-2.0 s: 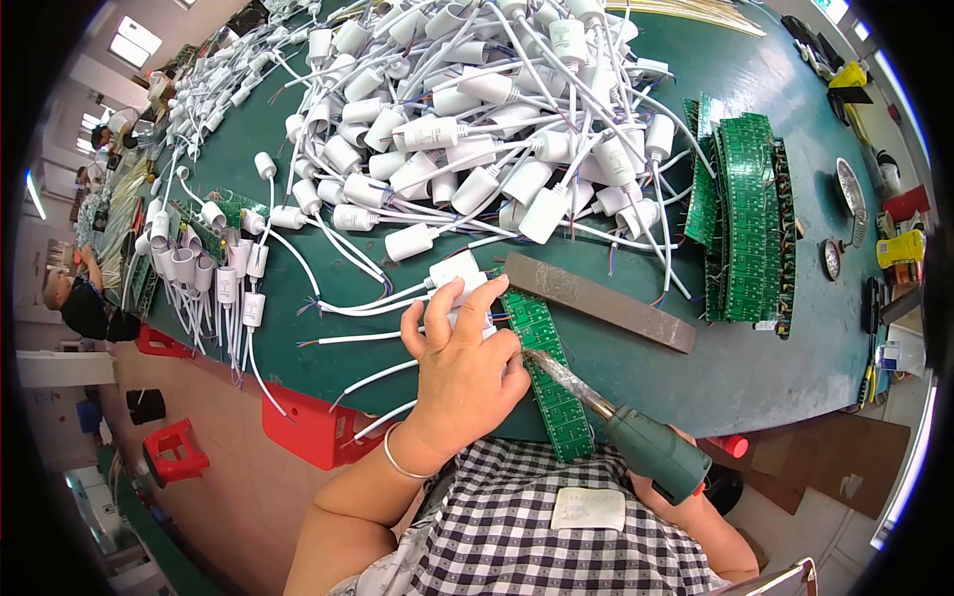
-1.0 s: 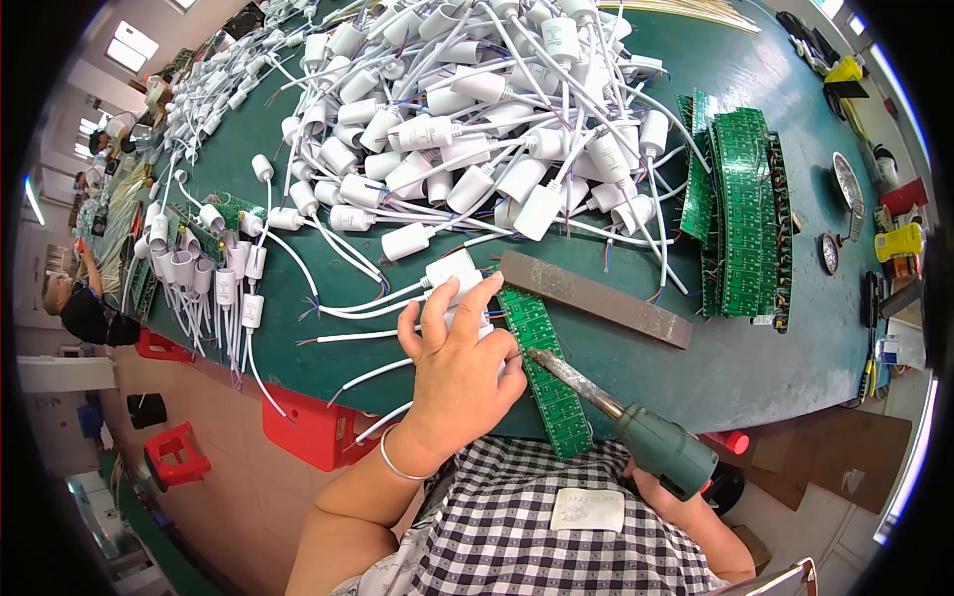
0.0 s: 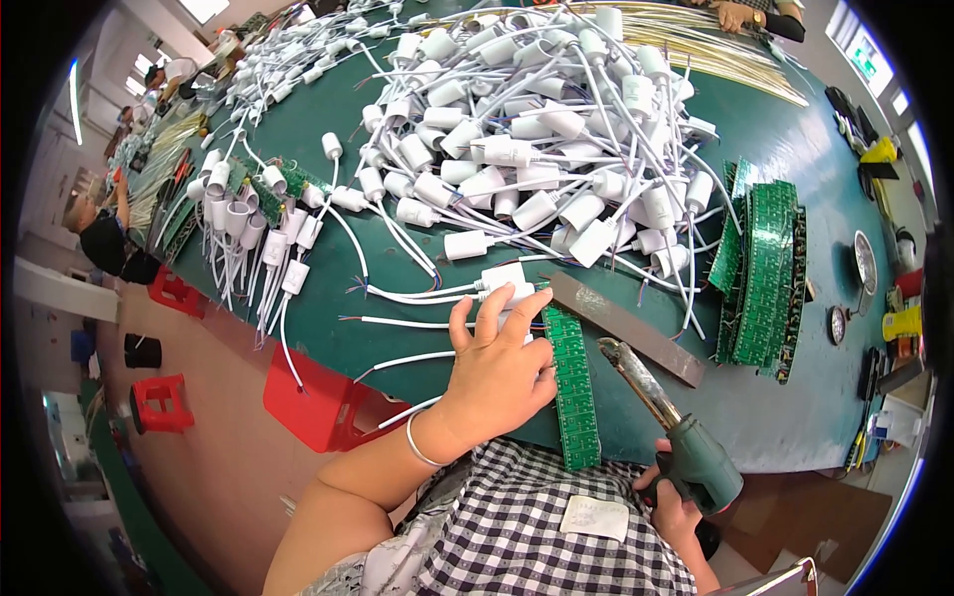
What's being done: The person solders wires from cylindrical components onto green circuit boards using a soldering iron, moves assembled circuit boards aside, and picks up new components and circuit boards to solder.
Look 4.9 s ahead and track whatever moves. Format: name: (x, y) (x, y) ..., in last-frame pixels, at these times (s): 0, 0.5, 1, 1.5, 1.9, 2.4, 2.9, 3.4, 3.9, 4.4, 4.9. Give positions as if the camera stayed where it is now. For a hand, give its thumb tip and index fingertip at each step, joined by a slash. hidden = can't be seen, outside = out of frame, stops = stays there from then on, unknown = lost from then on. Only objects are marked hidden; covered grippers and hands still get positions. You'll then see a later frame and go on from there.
green-handled soldering iron: (692, 446) (704, 445) (704, 445) (712, 439) (724, 448) (693, 454) (658, 475) (649, 468) (641, 470) (669, 466) (669, 462)
white cylindrical socket with cable: hidden (513, 377) (513, 377) (513, 377) (561, 350) (558, 334) stops
white cylindrical socket with cable: (507, 152) (499, 151) (146, 273) (317, 348) (433, 382) (519, 401) (528, 401) hidden hidden hidden (519, 400)
left hand: (545, 372)/(534, 372) (492, 172)/(491, 136) (123, 291)/(105, 239) (455, 383)/(467, 374) (577, 296)/(606, 256) (531, 405)/(533, 376) (536, 397)/(536, 392) (535, 386)/(538, 381) (534, 386)/(537, 380) (535, 386)/(535, 380) (533, 402)/(533, 390)
right hand: (656, 484)/(665, 442) (669, 485)/(685, 442) (667, 488)/(683, 442) (679, 478)/(693, 434) (686, 487)/(705, 443) (660, 493)/(674, 446) (629, 506)/(631, 485) (627, 501)/(624, 486) (626, 500)/(628, 479) (638, 493)/(637, 475) (639, 503)/(650, 458)

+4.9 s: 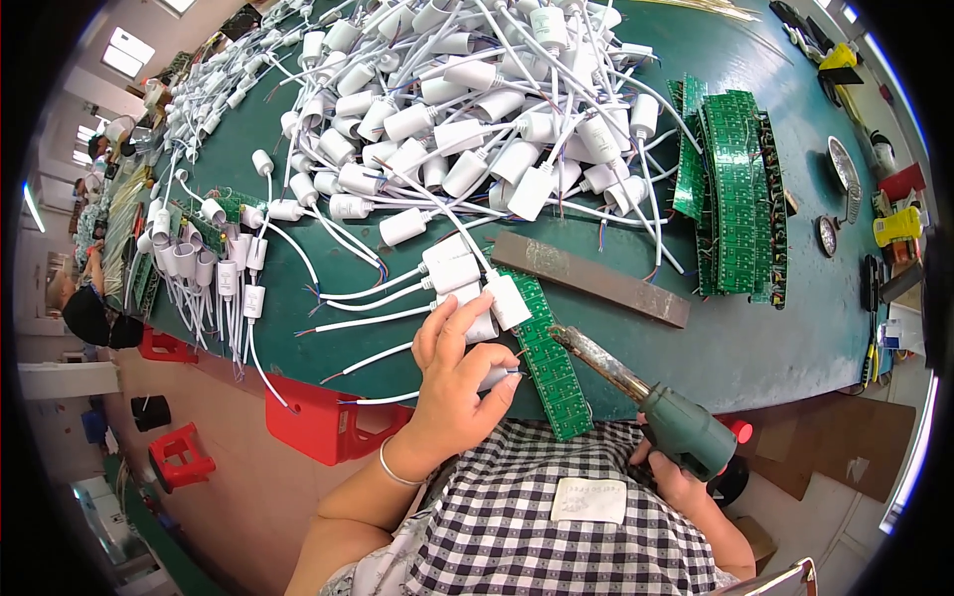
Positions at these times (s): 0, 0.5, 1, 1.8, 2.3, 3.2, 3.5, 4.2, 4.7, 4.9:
green-handled soldering iron: (671, 414) (671, 420) (651, 426) (644, 426) (685, 413) (704, 401) (714, 394) (716, 394) (676, 433) (671, 442)
white cylindrical socket with cable: (493, 378) hidden hidden hidden hidden (500, 345) stops
white cylindrical socket with cable: hidden hidden hidden hidden hidden hidden (447, 100) (453, 385) (496, 395) (507, 397)
right hand: (646, 463)/(649, 413) (646, 470)/(648, 420) (634, 466)/(630, 448) (632, 464)/(626, 448) (653, 459)/(663, 410) (671, 448)/(683, 401) (682, 443)/(694, 395) (682, 444)/(697, 392) (650, 465)/(643, 451) (649, 471)/(646, 446)

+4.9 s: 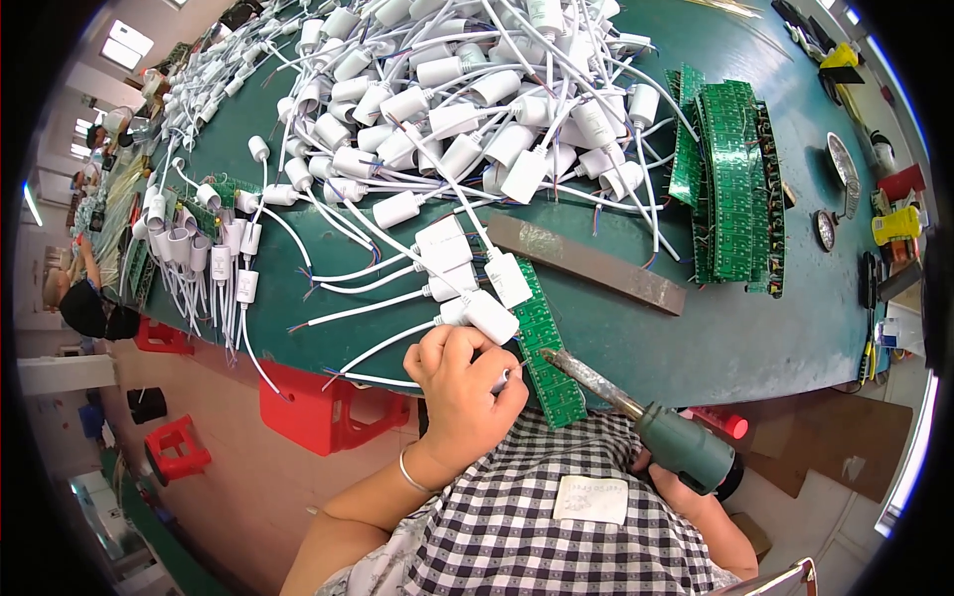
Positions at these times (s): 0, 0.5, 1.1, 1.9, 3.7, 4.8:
green-handled soldering iron: (666, 432) (650, 435) (656, 437) (659, 433) (674, 414) (709, 403)
white cylindrical socket with cable: (499, 383) (500, 378) (502, 375) hidden hidden (489, 366)
right hand: (645, 462)/(641, 436) (636, 458)/(632, 449) (634, 463)/(627, 445) (638, 461)/(634, 449) (645, 455)/(647, 418) (673, 443)/(677, 399)

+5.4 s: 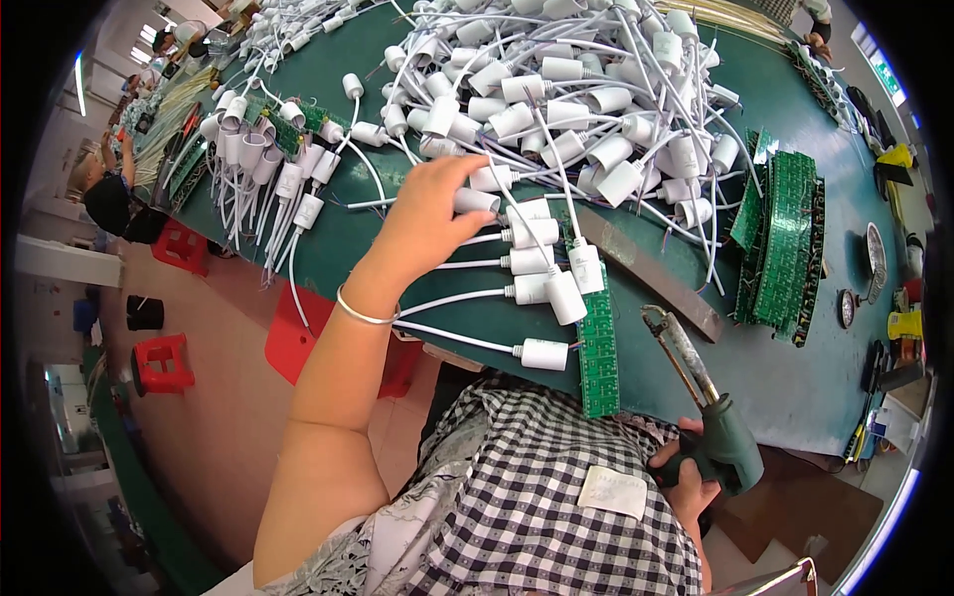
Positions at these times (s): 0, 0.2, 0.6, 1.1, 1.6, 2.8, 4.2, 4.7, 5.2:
green-handled soldering iron: (724, 426) (729, 428) (713, 428) (710, 440) (691, 454) (666, 467) (664, 465) (680, 459) (699, 450)
white cylindrical socket with cable: (475, 201) (473, 209) (533, 416) (550, 384) (533, 363) (548, 376) (551, 376) (550, 375) (560, 373)
left hand: (472, 205)/(477, 158) (475, 219)/(478, 173) (520, 420)/(539, 393) (552, 391)/(567, 365) (555, 372)/(559, 362) (560, 373)/(559, 372) (562, 372)/(559, 372) (561, 370)/(558, 370) (572, 375)/(568, 366)
right hand: (690, 458)/(699, 416) (690, 463)/(695, 423) (680, 463)/(687, 420) (673, 475)/(690, 428) (658, 487)/(668, 444) (639, 490)/(642, 476) (638, 492)/(639, 474) (653, 482)/(653, 461) (663, 482)/(669, 446)

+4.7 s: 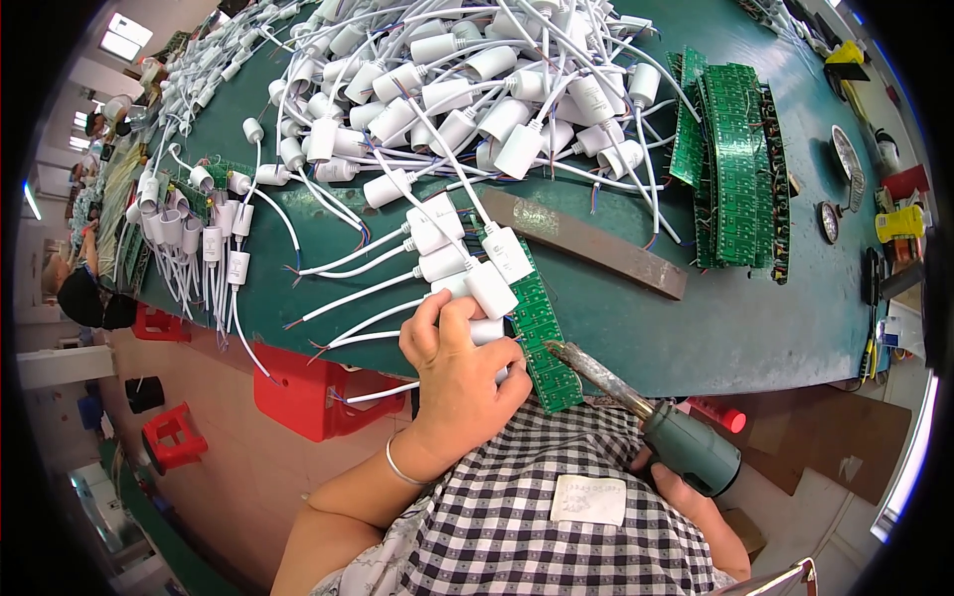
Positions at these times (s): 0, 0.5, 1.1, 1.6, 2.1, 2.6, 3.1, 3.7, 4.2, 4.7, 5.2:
green-handled soldering iron: (672, 432) (692, 417) (700, 422) (679, 432) (680, 447) (667, 452) (659, 447) (675, 449) (668, 450) (660, 451) (691, 440)
white cylindrical socket with cable: hidden (330, 140) (326, 134) (472, 415) (491, 379) hidden hidden hidden (495, 378) (499, 378) (513, 376)
left hand: (513, 367)/(510, 367) (526, 369)/(519, 361) (322, 155)/(342, 119) (480, 430)/(479, 396) (513, 391)/(515, 387) (514, 384)/(514, 381) (516, 385)/(513, 383) (516, 384)/(514, 381) (517, 394)/(517, 396) stops
right hand: (646, 462)/(643, 439) (659, 459)/(659, 418) (661, 465)/(669, 414) (648, 460)/(641, 438) (654, 473)/(649, 453) (642, 488)/(640, 468) (638, 484)/(637, 463) (651, 481)/(648, 458) (646, 486)/(643, 470) (641, 488)/(637, 469) (658, 484)/(665, 433)

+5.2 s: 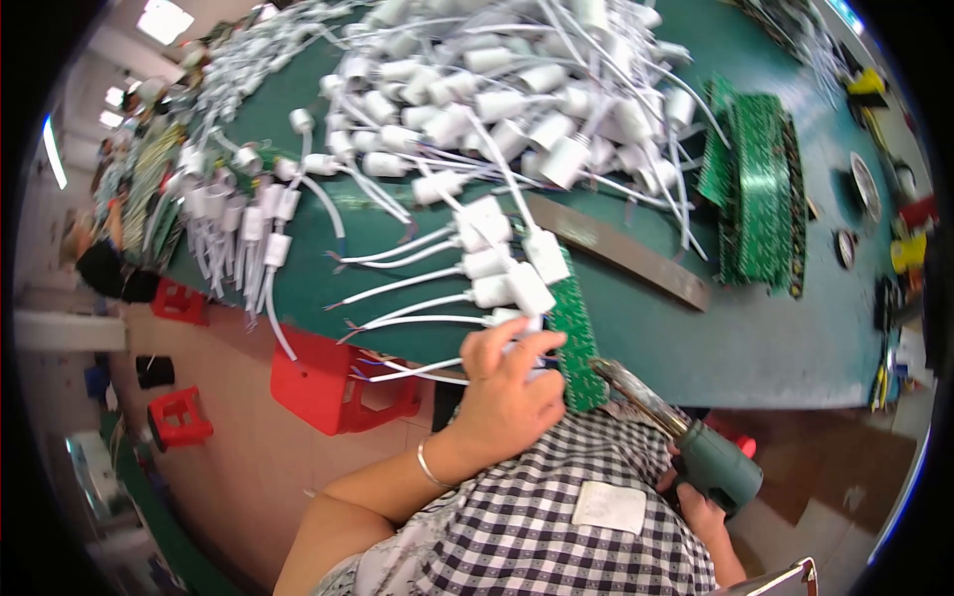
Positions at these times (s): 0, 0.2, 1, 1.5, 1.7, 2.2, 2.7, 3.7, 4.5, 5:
green-handled soldering iron: (705, 450) (715, 442) (705, 441) (703, 436) (715, 440) (708, 452) (692, 477) (677, 473) stops
white cylindrical socket with cable: (540, 378) (546, 377) (518, 384) (518, 384) (518, 384) hidden hidden hidden hidden hidden
white cylindrical socket with cable: hidden hidden (419, 86) (240, 151) (190, 280) (536, 402) (537, 410) hidden hidden hidden
left hand: (549, 394)/(543, 395) (557, 397)/(552, 394) (422, 100)/(410, 76) (222, 153)/(215, 138) (199, 288)/(182, 249) (538, 416)/(550, 411) (546, 404)/(543, 408) stops
right hand: (672, 492)/(680, 444) (683, 482)/(689, 436) (674, 480)/(687, 434) (673, 478)/(683, 429) (684, 482)/(693, 433) (678, 493)/(680, 441) (664, 499)/(664, 479) (660, 504)/(665, 475) (658, 497)/(656, 477) (658, 504)/(656, 483)

